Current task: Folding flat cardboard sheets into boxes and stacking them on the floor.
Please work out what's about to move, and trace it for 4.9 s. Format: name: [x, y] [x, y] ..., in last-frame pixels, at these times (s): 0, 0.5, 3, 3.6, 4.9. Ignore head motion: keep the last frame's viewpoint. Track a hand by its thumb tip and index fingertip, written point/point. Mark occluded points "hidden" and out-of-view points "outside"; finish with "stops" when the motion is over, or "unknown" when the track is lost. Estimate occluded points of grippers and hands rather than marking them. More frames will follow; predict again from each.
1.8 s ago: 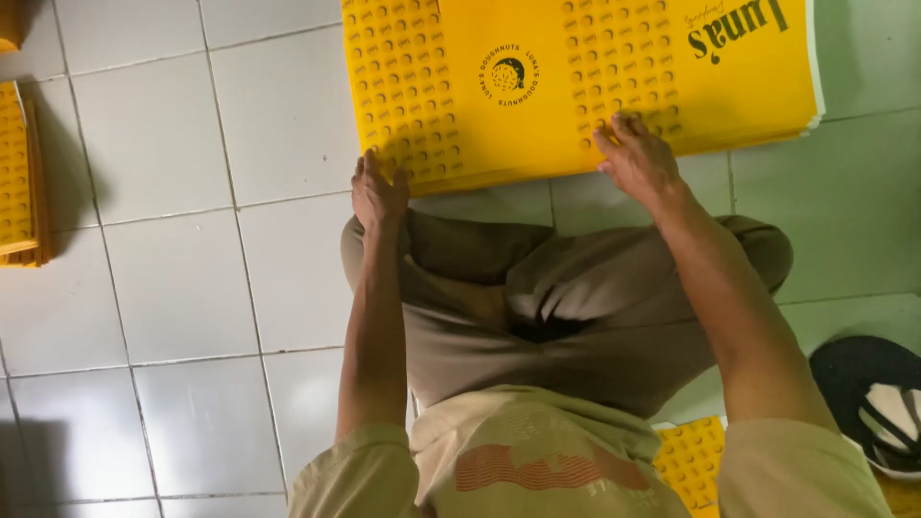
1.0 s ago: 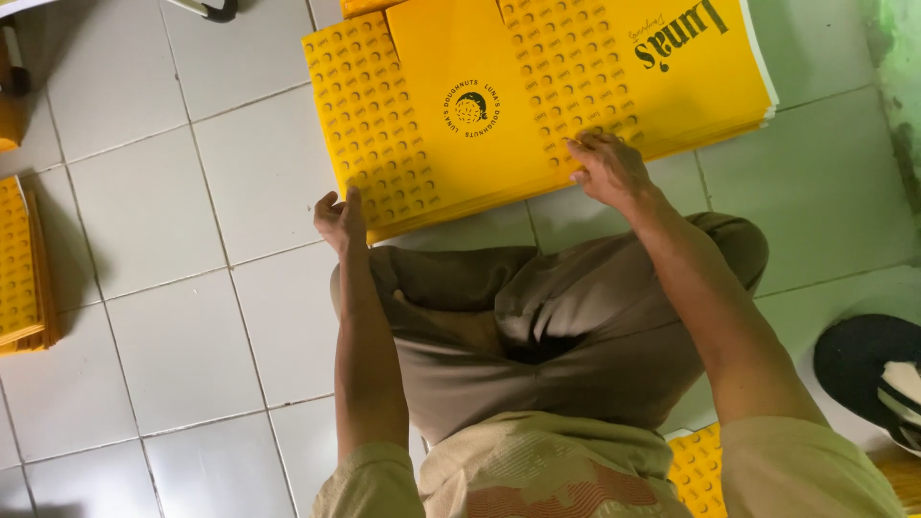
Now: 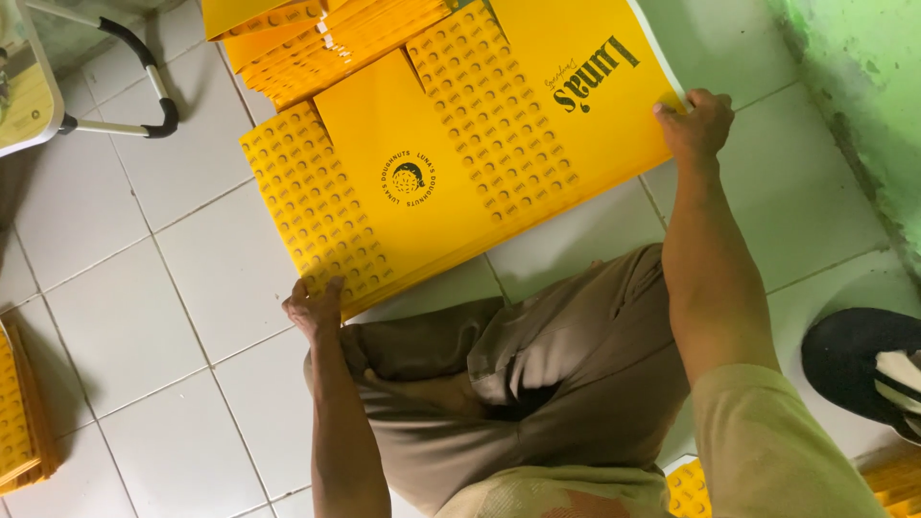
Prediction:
yellow printed cardboard box sheet with white back: [463, 144] [466, 148] [474, 129] [482, 154] [474, 175]
left hand: [339, 278]/[311, 279] [315, 280]/[304, 285] [348, 320]/[340, 285] [383, 314]/[357, 278] [347, 309]/[354, 297]
right hand: [661, 106]/[687, 103] [660, 110]/[686, 97] [713, 82]/[701, 86] [631, 163]/[678, 132] [408, 278]/[399, 269]

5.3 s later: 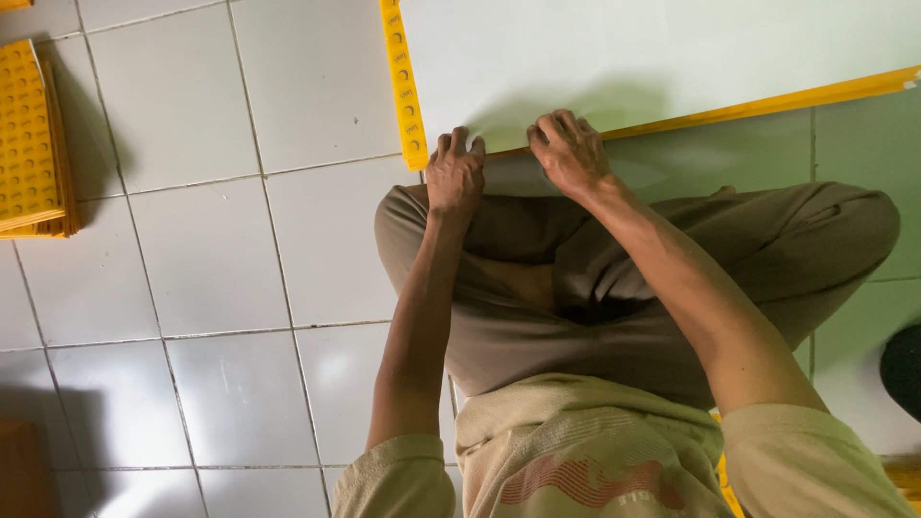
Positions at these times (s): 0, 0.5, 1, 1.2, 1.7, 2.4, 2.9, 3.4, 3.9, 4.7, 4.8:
left hand: [466, 159]/[476, 151] [459, 158]/[473, 150] [469, 146]/[468, 149] [470, 148]/[469, 149] [468, 153]/[466, 158] [450, 157]/[453, 159] [456, 154]/[456, 152] [455, 144]/[444, 137] [433, 140]/[433, 121] [460, 133]/[449, 135] [455, 136]/[447, 132]
right hand: [538, 139]/[534, 132] [545, 133]/[542, 139] [541, 134]/[542, 141] [538, 134]/[544, 140] [515, 142]/[520, 150] [515, 137]/[520, 147] [515, 138]/[518, 147] [509, 133]/[514, 137] [511, 128]/[517, 135] [479, 171]/[470, 139] [482, 175]/[474, 126]

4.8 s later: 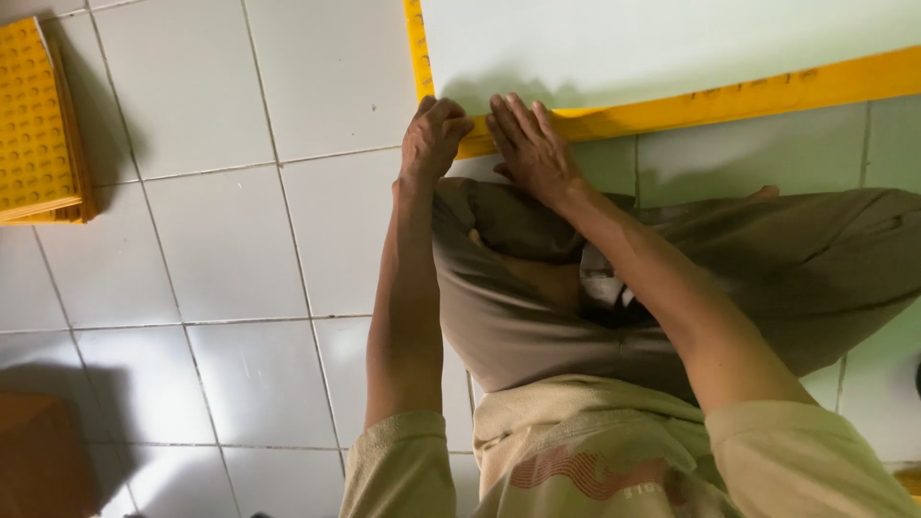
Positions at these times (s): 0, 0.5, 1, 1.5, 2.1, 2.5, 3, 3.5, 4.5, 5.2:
yellow printed cardboard box sheet with white back: [679, 29] [694, 20] [701, 26] [692, 21] outside outside outside outside outside outside
left hand: [470, 123]/[462, 118] [478, 138]/[449, 114] [469, 144]/[449, 118] [463, 144]/[439, 117] [474, 129]/[474, 119] [574, 103]/[506, 103] [574, 101]/[488, 109] [588, 88]/[514, 96] [604, 80]/[503, 99] [652, 64]/[543, 80]
right hand: [498, 165]/[491, 113] [494, 183]/[480, 124] [646, 150]/[650, 72] [519, 161]/[494, 126] [729, 134]/[751, 47] [599, 162]/[593, 77] [772, 146]/[763, 73] [887, 107]/outside outside [659, 114]/[670, 48]

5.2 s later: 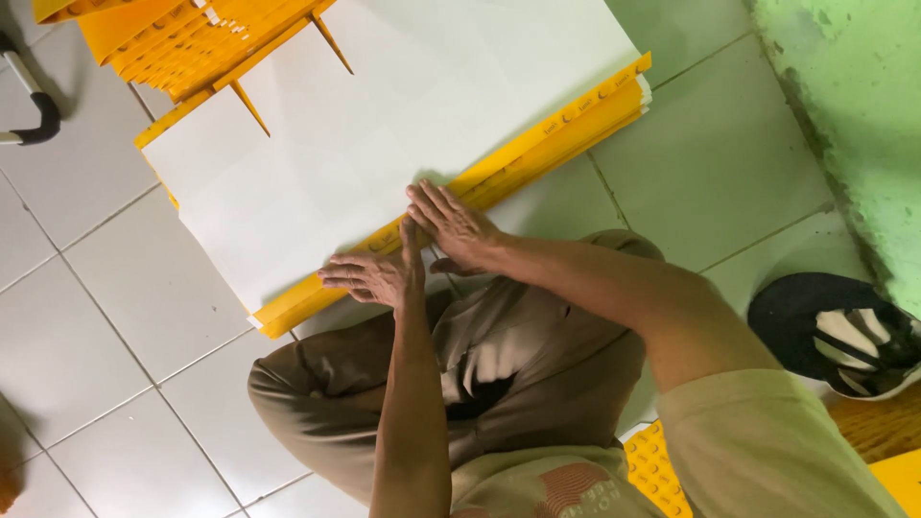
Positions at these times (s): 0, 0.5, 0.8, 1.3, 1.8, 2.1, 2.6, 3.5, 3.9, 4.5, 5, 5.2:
yellow printed cardboard box sheet with white back: [396, 129] [389, 133] [390, 126] [393, 147] [392, 148] [389, 148] [404, 140] [384, 144] [388, 147] [388, 154] [404, 155] [397, 142]
left hand: [401, 220]/[329, 259] [401, 222]/[328, 261] [405, 221]/[346, 248] [396, 294]/[380, 246] [333, 323]/[251, 315] [358, 321]/[307, 287] [361, 319]/[310, 278] [356, 256]/[299, 278] [413, 278]/[381, 237] [343, 318]/[270, 301] [344, 313]/[253, 299] [418, 284]/[368, 248]
right hand: [432, 246]/[409, 204] [561, 159]/[592, 85] [532, 143]/[581, 92] [475, 254]/[439, 201] [481, 264]/[458, 191] [405, 306]/[349, 268] [460, 271]/[432, 209] [547, 134]/[595, 88] [434, 274]/[410, 215] [523, 207]/[533, 128] [584, 181]/[628, 91] [557, 150]/[616, 93]

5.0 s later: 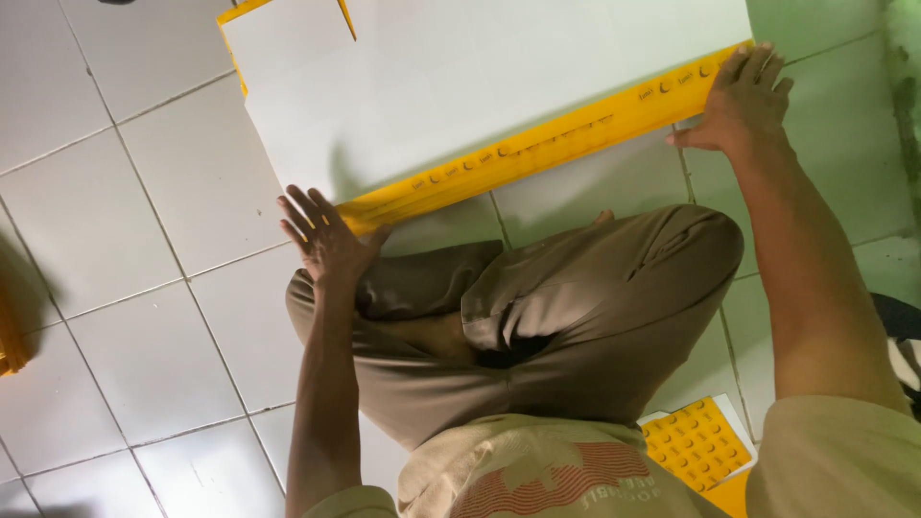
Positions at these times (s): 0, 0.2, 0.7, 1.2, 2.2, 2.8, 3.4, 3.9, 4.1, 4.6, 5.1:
yellow printed cardboard box sheet with white back: [497, 69] [491, 55] [475, 43] [477, 29] [426, 70] [417, 68] [415, 54] [409, 46] [412, 42] [415, 49] [410, 63]
left hand: [398, 225]/[311, 192] [476, 212]/[436, 164] [570, 167]/[539, 125] [631, 130]/[616, 70] [506, 152]/[503, 130] [516, 154]/[516, 129] [520, 122]/[510, 119] [514, 111]/[513, 84] [516, 124]/[513, 93] [522, 124]/[516, 87] [520, 129]/[510, 94]
right hand: [670, 138]/[745, 46] [654, 97]/[730, 48] [701, 53]/[734, 44] outside [534, 120]/[535, 123] [533, 110]/[535, 93] [530, 23]/outside outside [543, 71]/[573, 1] [541, 7]/outside [568, 131]/[595, 77]

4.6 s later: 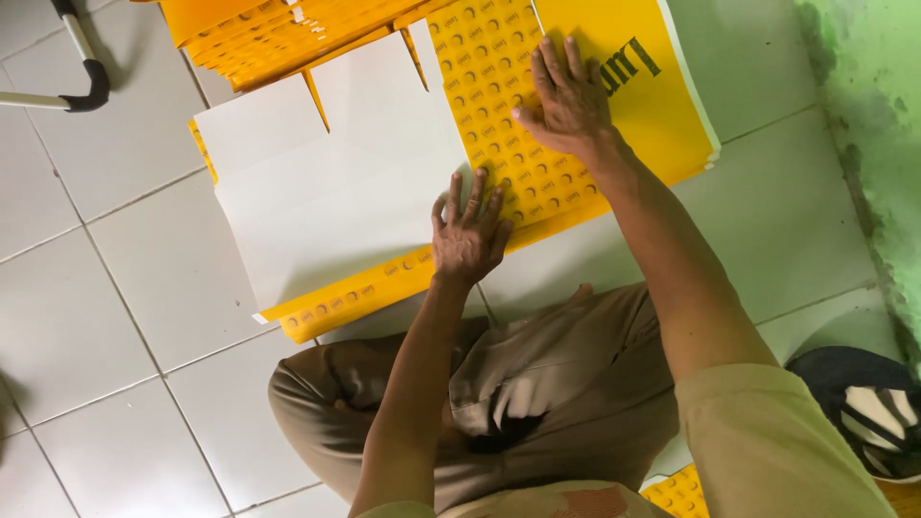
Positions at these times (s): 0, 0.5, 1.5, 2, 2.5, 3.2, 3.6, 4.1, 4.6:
yellow printed cardboard box sheet with white back: [396, 155] [391, 169] [392, 158] [387, 164] [412, 174] [408, 180] [407, 178] [408, 173] [454, 166]
left hand: [508, 222]/[499, 188] [505, 225]/[494, 193] [503, 230]/[499, 199] [495, 228]/[491, 197] [487, 233]/[484, 201] [397, 270]/[391, 282] [385, 277]/[386, 282] [386, 287]/[347, 286] [419, 291]/[419, 259]
right hand: [516, 110]/[536, 56] [554, 223]/[575, 170] [499, 102]/[527, 43] [530, 159]/[550, 99] [479, 292]/[496, 222] [482, 308]/[461, 250] [487, 305]/[461, 250] [491, 299]/[463, 247] [495, 283]/[476, 243]

